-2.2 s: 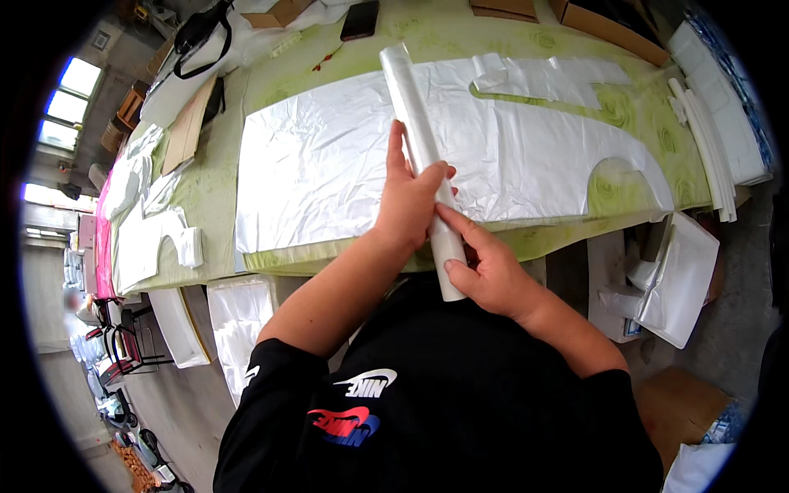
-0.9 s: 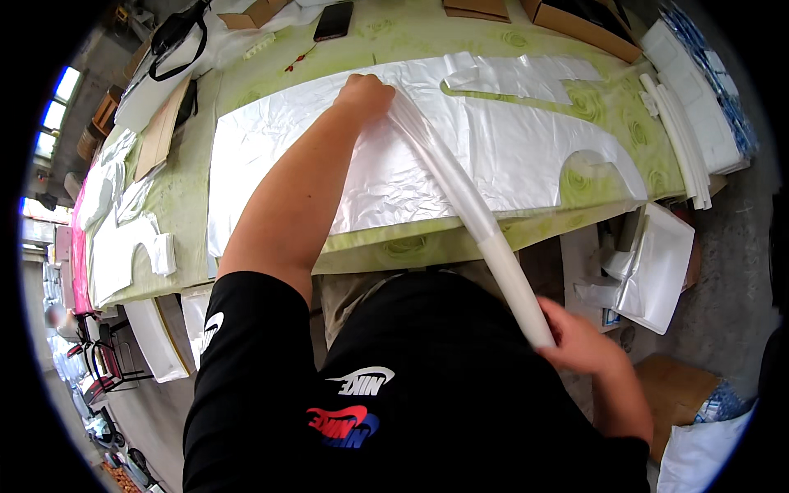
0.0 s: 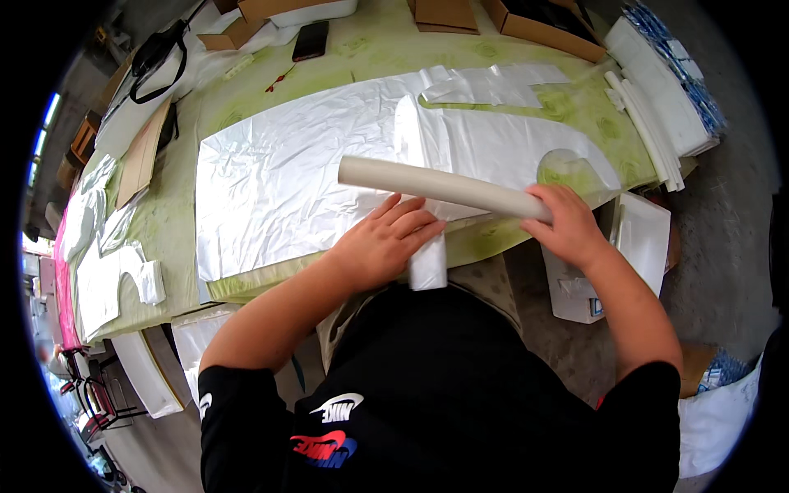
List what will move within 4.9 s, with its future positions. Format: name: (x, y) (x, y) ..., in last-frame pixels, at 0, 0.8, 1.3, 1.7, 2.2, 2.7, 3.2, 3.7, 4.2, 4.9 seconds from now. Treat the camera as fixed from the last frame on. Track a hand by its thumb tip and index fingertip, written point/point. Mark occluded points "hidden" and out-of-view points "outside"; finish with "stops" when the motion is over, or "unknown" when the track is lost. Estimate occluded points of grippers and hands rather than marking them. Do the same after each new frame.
off-white rolling tube: (446, 187) (480, 134) stops
thin white plastic apron: (419, 210) (421, 199) (415, 196) (410, 175) (423, 213) (427, 208) (421, 187) (419, 184) (422, 182) (396, 271)
left hand: (407, 252)/(441, 220) (405, 262)/(448, 242) (400, 227)/(386, 164) (411, 211)/(397, 155) (409, 260)/(426, 211) (400, 223)/(413, 210) (401, 205)/(396, 202) (419, 207)/(416, 166) (420, 250)/(413, 202) (386, 247)/(407, 249)
right hand: (529, 226)/(533, 193) (497, 202)/(491, 167) (433, 205)/(436, 204) (428, 185)/(434, 187) (446, 251)/(443, 221) (454, 238)/(437, 211) (436, 196)/(449, 196) (432, 184)/(447, 184) (433, 190)/(434, 158) (418, 289)/(425, 250)

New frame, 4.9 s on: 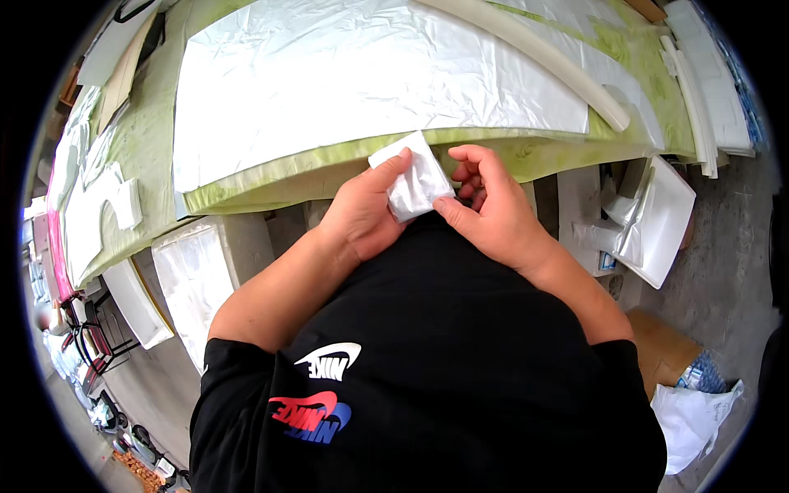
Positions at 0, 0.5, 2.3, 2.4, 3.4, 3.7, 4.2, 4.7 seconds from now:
off-white rolling tube: (533, 46) (533, 46) (533, 46) (533, 46) (533, 46) (533, 46) (501, 36) (478, 67)
thin white plastic apron: (413, 177) (400, 172) (119, 202) (117, 205) (135, 196) (128, 204) stops
left hand: (402, 148)/(427, 155) (384, 138)/(420, 141) (120, 207)/(122, 190) (116, 208)/(119, 191) (149, 168)/(136, 175) (109, 200)/(99, 207) (141, 192)/(123, 171) (506, 74)/(525, 39)
right hand: (438, 204)/(451, 157) (429, 189)/(437, 166) (406, 156)/(394, 138) (405, 157)/(393, 140) (407, 165)/(397, 154) (405, 165)/(394, 154) (567, 93)/(568, 57) (486, 118)/(501, 77)

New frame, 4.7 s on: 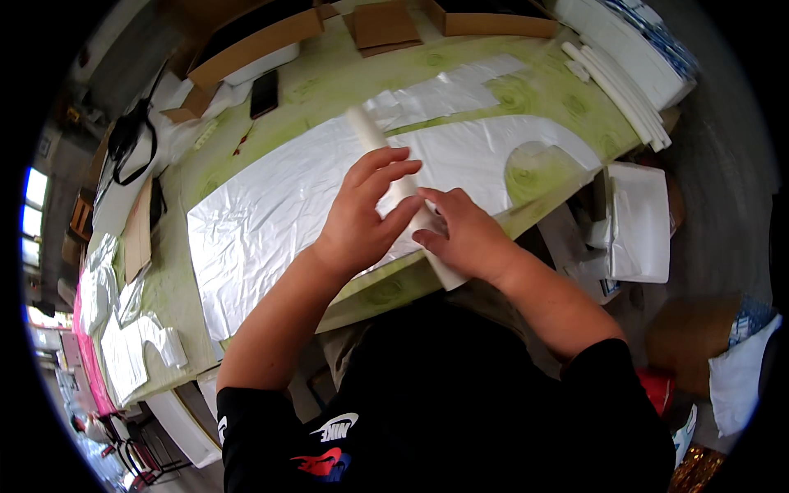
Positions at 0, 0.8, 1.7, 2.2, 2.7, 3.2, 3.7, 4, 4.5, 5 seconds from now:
off-white rolling tube: (406, 195) (388, 209) (400, 214) (400, 214) (400, 214) (400, 214) (400, 214) (394, 214) (367, 227) (345, 233)
thin white plastic apron: (425, 166) (408, 182) (435, 163) (453, 198) (451, 187) (331, 192) (307, 230) (314, 220) (308, 214) (313, 199)
left hand: (415, 204)/(416, 169) (368, 189)/(358, 162) (475, 201)/(465, 189) (460, 177)/(452, 177) (488, 118)/(478, 123) (259, 199)/(253, 193) (368, 204)/(355, 162) (376, 221)/(364, 176) (374, 208)/(380, 189) (359, 239)/(359, 213)
right hand: (422, 238)/(425, 195) (525, 85)/(535, 79) (507, 245)/(507, 234) (485, 177)/(483, 154) (494, 151)/(486, 123) (517, 132)/(522, 115) (525, 127)/(526, 115) (440, 223)/(432, 199) (405, 215)/(396, 195) (414, 105)/(426, 92)

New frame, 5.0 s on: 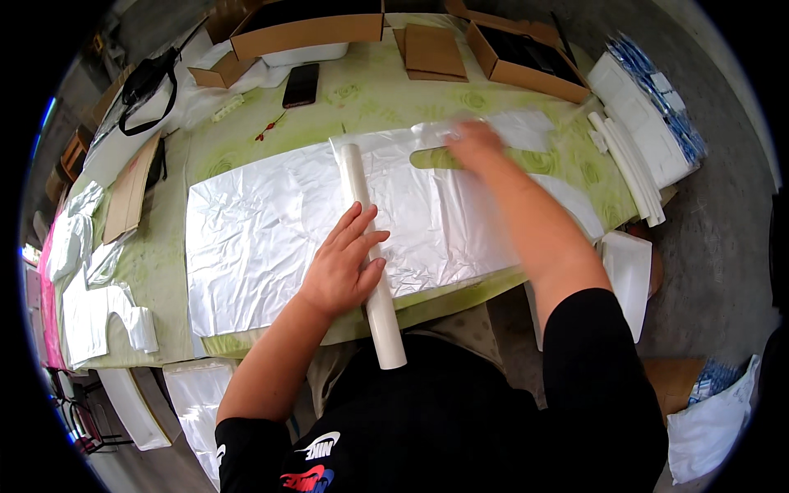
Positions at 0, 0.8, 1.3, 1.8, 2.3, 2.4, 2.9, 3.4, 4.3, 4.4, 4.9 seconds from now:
off-white rolling tube: (370, 255) (364, 256) (332, 266) (293, 269) (250, 273) (230, 273) (180, 264) (298, 261) (392, 264) (400, 270) (474, 322)
thin white plastic apron: (333, 210) (295, 233) (260, 244) (242, 229) (233, 240) (230, 244) (182, 236) (284, 226) (363, 228) (364, 227) (380, 232)
left hand: (378, 262)/(384, 236) (358, 255)/(362, 233) (335, 247)/(347, 231) (297, 266)/(308, 247) (261, 309)/(263, 276) (221, 293)/(219, 258) (191, 275)/(163, 248) (292, 224)/(255, 204) (320, 167)/(314, 167) (320, 169)/(316, 169) (324, 177)/(311, 170)
right hand: (445, 139)/(457, 128) (358, 221)/(349, 181) (330, 298)/(316, 293) (293, 332)/(283, 330) (332, 368)/(316, 370) (339, 363)/(324, 363) (346, 363)/(333, 364) (334, 355)/(317, 285) (437, 345)/(421, 289) (438, 345)/(430, 280) (533, 404)/(525, 358)

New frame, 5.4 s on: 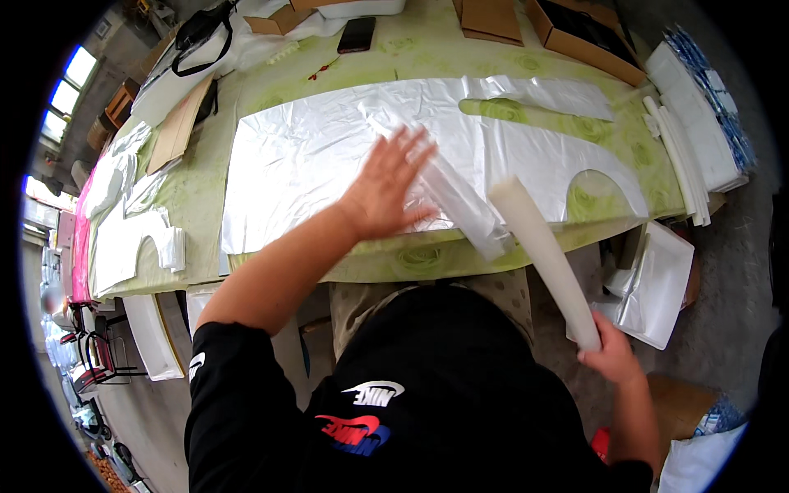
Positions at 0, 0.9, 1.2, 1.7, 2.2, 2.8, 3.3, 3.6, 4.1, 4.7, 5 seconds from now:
off-white rolling tube: (551, 261) (466, 123) stops
thin white plastic apron: (439, 182) (443, 213) (448, 220) (454, 238) (437, 227) (420, 169) (420, 183) (428, 223) (423, 211) (418, 200) (421, 205)
left hand: (433, 206)/(431, 145) (434, 257)/(462, 206) (445, 190)/(434, 145) (466, 190)/(465, 146) (420, 244)/(442, 210) (411, 217)/(394, 163) (442, 230)/(424, 172) (420, 262)/(425, 207) (404, 231)/(412, 215) (415, 212)/(412, 174) (426, 222)/(431, 177)
right hand: (580, 357)/(581, 313) (511, 191)/(514, 162) (473, 233)/(466, 248) (455, 273)/(443, 280) (475, 274)/(458, 295) (438, 188)/(443, 196) (434, 200)/(443, 178) (446, 254)/(448, 223) (444, 224)/(445, 214) (440, 206)/(452, 211) (444, 207)/(440, 175)

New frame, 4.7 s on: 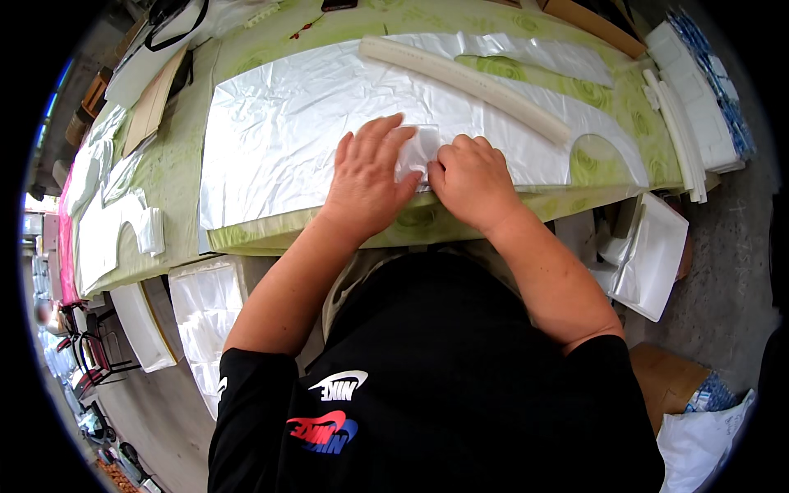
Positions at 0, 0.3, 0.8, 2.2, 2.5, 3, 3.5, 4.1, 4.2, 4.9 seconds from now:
off-white rolling tube: (471, 83) (471, 83) (471, 83) (471, 83) (471, 83) (476, 115) (472, 133) stops
thin white plastic apron: (418, 155) (421, 161) (403, 233) (177, 214) (168, 218) stops
thin white plastic apron: (388, 105) (388, 105) (388, 105) (388, 105) (388, 105) (388, 105) (486, 107) (487, 107) (487, 106) (516, 131)
left hand: (411, 170)/(408, 130) (423, 181)/(429, 133) (392, 207)/(407, 207) (196, 222)/(194, 213) (183, 220)/(181, 214) (346, 173)/(348, 153) (538, 173)/(528, 149) (525, 151)/(519, 146) (525, 148)/(520, 144) (555, 83)/(542, 88)
right hand: (437, 164)/(450, 170) (442, 166)/(438, 132) (431, 224)/(414, 187) (411, 230)/(403, 219) (472, 173)/(468, 157) (491, 208)/(505, 158) (514, 228)/(517, 208) (551, 204)/(559, 186) (554, 201)/(562, 184) (548, 133)/(550, 102)

